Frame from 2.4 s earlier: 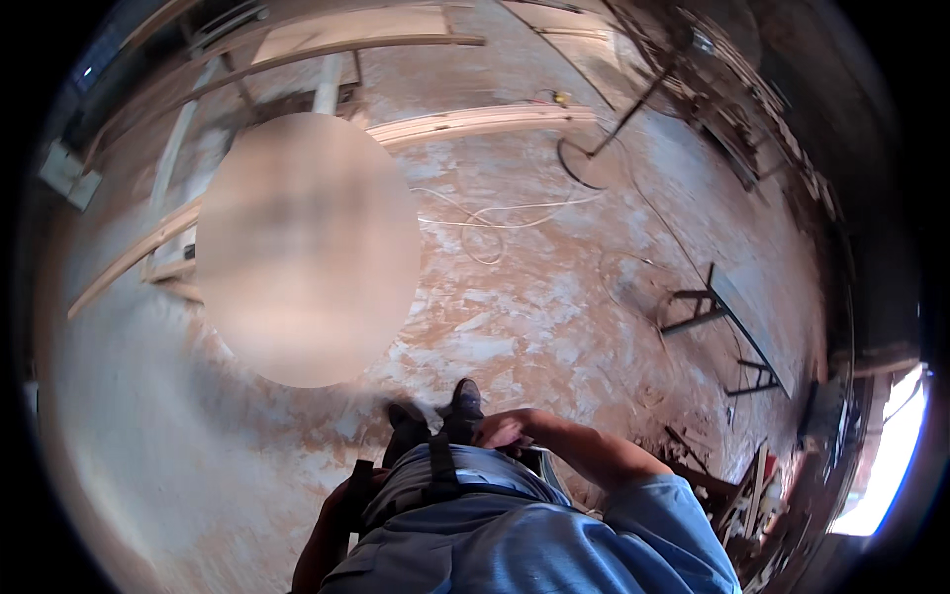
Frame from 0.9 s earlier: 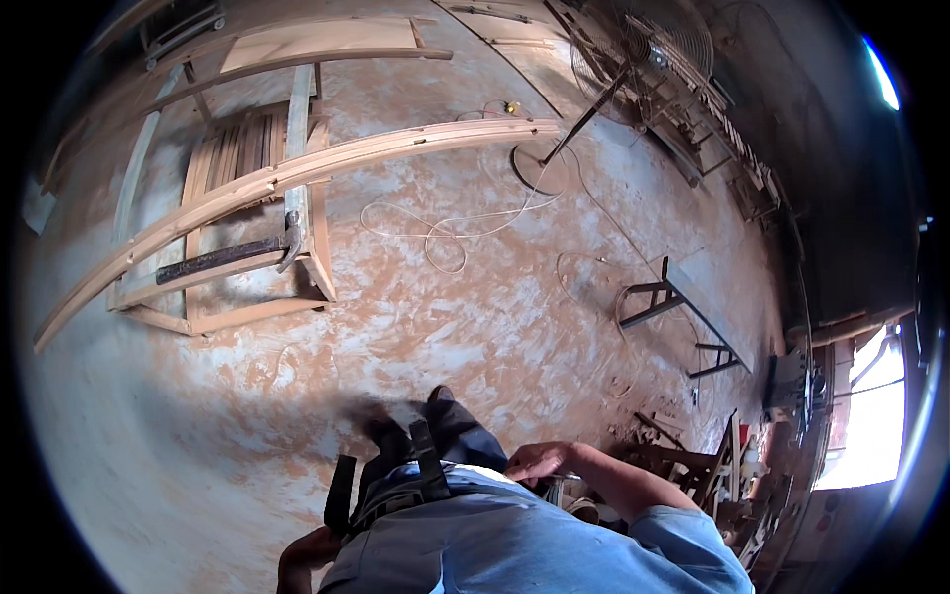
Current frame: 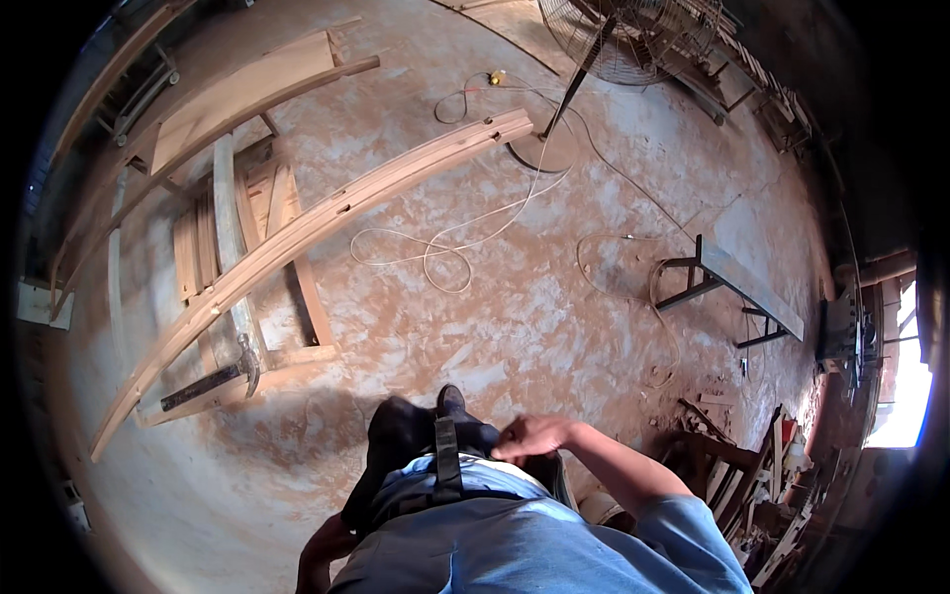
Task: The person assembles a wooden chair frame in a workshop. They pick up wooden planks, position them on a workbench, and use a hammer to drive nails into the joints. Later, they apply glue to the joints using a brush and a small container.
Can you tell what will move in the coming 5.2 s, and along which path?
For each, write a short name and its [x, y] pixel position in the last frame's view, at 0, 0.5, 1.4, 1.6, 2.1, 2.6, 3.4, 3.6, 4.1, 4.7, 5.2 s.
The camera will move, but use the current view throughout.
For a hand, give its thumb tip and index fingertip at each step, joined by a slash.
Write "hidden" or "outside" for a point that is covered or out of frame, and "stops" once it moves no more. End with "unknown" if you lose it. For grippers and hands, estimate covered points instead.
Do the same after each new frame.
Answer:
wood-handled chisel: hidden hidden hidden hidden hidden [547, 158] [521, 116] [517, 121] [518, 116] [519, 119] [527, 108]
left hand: [367, 522]/[370, 514] [370, 380]/[371, 391] [403, 329]/[411, 326] [421, 317]/[431, 311] [442, 307]/[451, 300] [400, 407]/[405, 407] [344, 254]/[328, 204] [348, 242]/[336, 202] stops
right hand: [492, 454]/[498, 457] [409, 372]/[415, 377] [450, 339]/[440, 338] [456, 319]/[438, 321] [469, 321]/[469, 334] [542, 137]/[546, 156] [527, 124]/[529, 118] [520, 134]/[521, 125] [525, 123]/[526, 120] [523, 130]/[525, 127] [545, 98]/[540, 104]

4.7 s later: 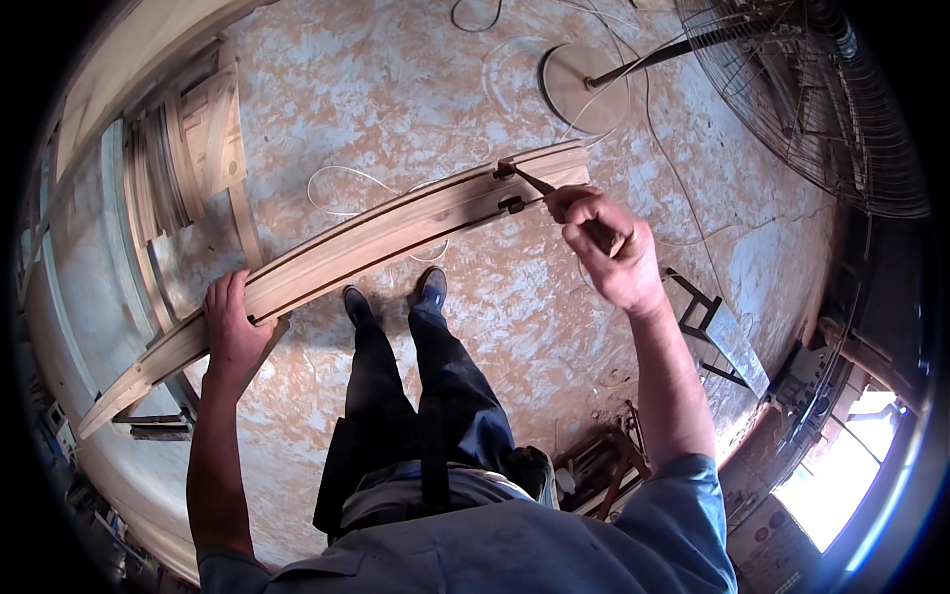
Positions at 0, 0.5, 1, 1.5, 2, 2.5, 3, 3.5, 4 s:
wood-handled chisel: [564, 203] [590, 173] [576, 188] [565, 173] [576, 222] [560, 181] [405, 304] [195, 404] [253, 354]
left hand: [265, 318]/[246, 268] [266, 317]/[245, 268] [263, 318]/[244, 269] [265, 317]/[246, 270] [268, 317]/[248, 268] [287, 312]/[259, 263] [191, 384]/[149, 357] [155, 392]/[125, 365] [152, 387]/[131, 363]
right hand: [562, 231]/[568, 230] [632, 171]/[617, 176] [587, 187]/[585, 183] [561, 157]/[560, 163] [550, 215]/[559, 209] [590, 178]/[578, 172] [433, 323]/[430, 313] [203, 439]/[210, 411] [262, 382]/[254, 367]

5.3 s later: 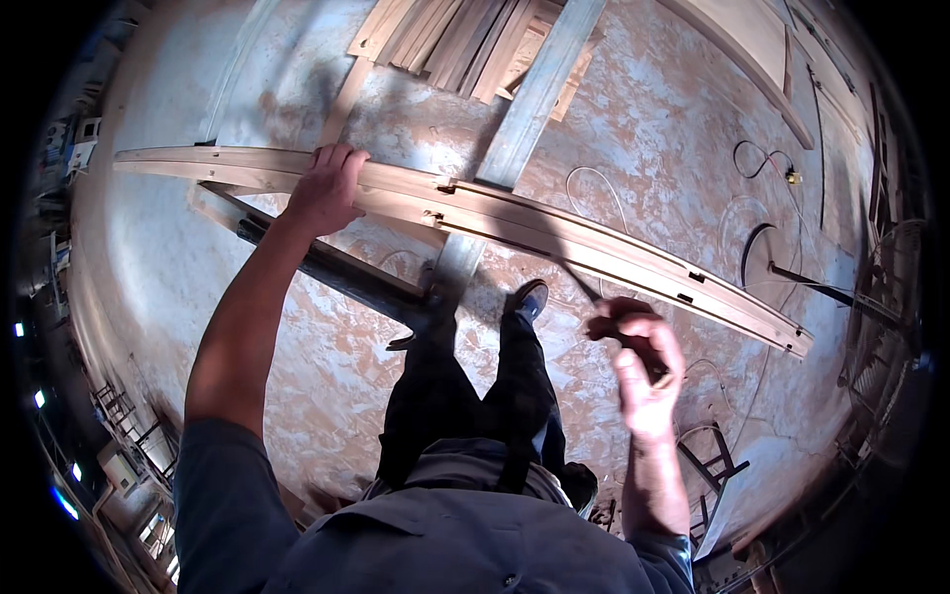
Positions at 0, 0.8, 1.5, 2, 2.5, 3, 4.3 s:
wood-handled chisel: [609, 312] [464, 214] [443, 190] [444, 188] [425, 178] [396, 183] [457, 244]
left hand: [357, 204]/[363, 154] [380, 211]/[383, 158] [380, 208]/[383, 158] unknown
right hand: [616, 351]/[620, 327] [468, 170]/[471, 185] [431, 150]/[439, 166] [434, 146]/[439, 161] [394, 161]/[410, 169] [381, 186]/[390, 195] [431, 235]/[447, 240]

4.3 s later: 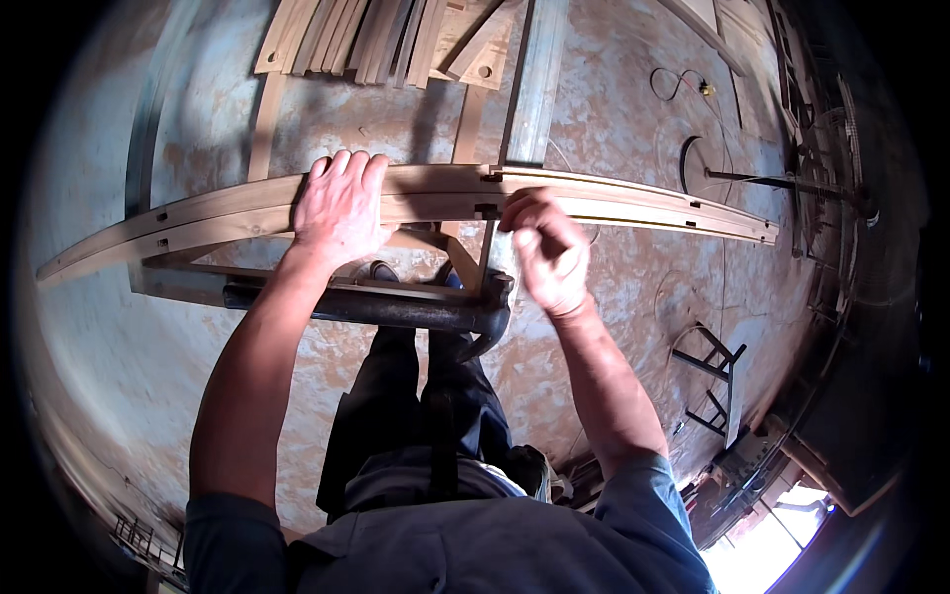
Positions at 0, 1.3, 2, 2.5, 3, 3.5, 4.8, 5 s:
wood-handled chisel: [534, 235] [565, 182] [210, 257] [143, 233] [139, 218] [131, 216] [156, 291] [149, 268]
left hand: [387, 221]/[379, 162] [392, 228]/[380, 166] [170, 255]/[146, 200] [167, 257]/[153, 210] [168, 250]/[152, 208] [168, 250]/[152, 207] [167, 256]/[153, 208] [168, 259]/[153, 208]
right hand: [505, 233]/[517, 233] [581, 157]/[556, 174] [215, 221]/[223, 248] [128, 204]/[147, 228] [123, 223]/[139, 232] [117, 236]/[135, 242] [154, 331]/[149, 314] [145, 288]/[141, 272]

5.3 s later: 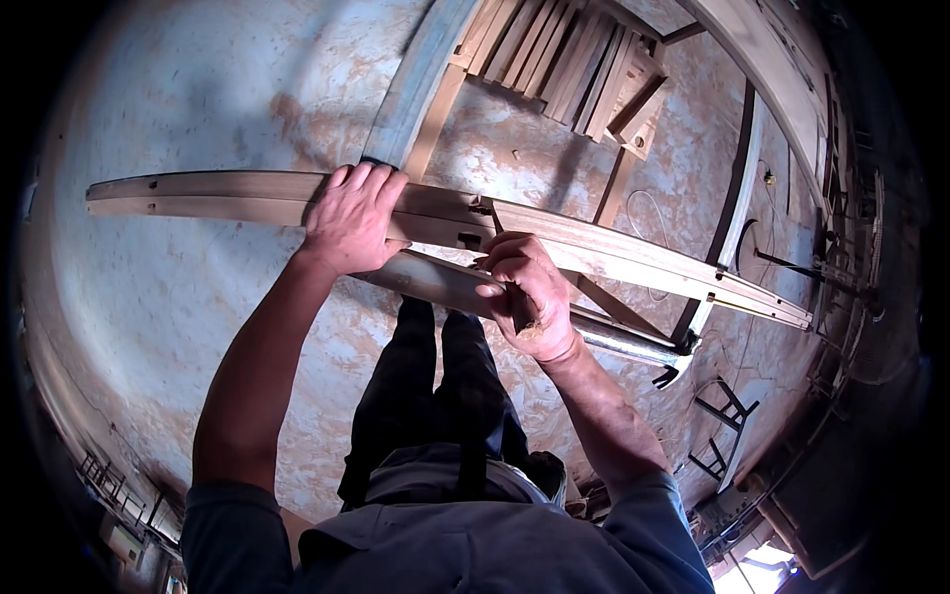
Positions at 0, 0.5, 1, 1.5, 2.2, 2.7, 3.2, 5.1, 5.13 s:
wood-handled chisel: [509, 270] [473, 264] [521, 265] [570, 229] [496, 160] [153, 178] [141, 173] [157, 217] [157, 218]
left hand: [397, 241]/[400, 177] [399, 236]/[400, 177] [398, 242]/[402, 178] [397, 239]/[398, 177] [407, 244]/[404, 173] [158, 221]/[143, 173] [164, 209]/[152, 171] stops
right hand: [471, 289]/[496, 279] [435, 279]/[451, 279] [488, 278]/[508, 278] [598, 225]/[577, 228] [560, 164]/[522, 142] [139, 182]/[151, 188] [128, 171]/[143, 184] [149, 230]/[155, 220] [149, 231]/[155, 221]

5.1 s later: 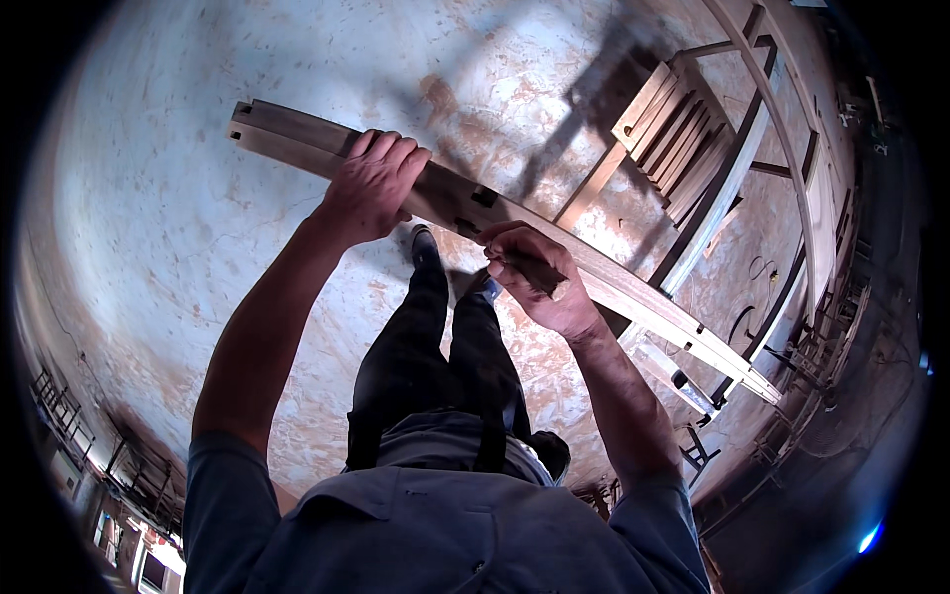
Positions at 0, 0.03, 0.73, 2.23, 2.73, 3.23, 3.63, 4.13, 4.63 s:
wood-handled chisel: [517, 261] [516, 261] [489, 282] [483, 257] [502, 269] [563, 223] [548, 224] [559, 263] [532, 235]
left hand: [406, 208]/[425, 155] [406, 208]/[425, 155] [411, 204]/[427, 154] [409, 203]/[431, 154] [405, 204]/[426, 159] [401, 208]/[423, 159] [408, 200]/[421, 164] [405, 200]/[414, 169] [419, 192]/[430, 159]
right hand: [490, 268]/[494, 255] [490, 268]/[494, 256] [464, 278]/[466, 266] [463, 261]/[475, 253] [478, 264]/[489, 259] [569, 215]/[546, 214] [527, 208]/[518, 207] [526, 234]/[527, 229] [512, 221]/[503, 222]

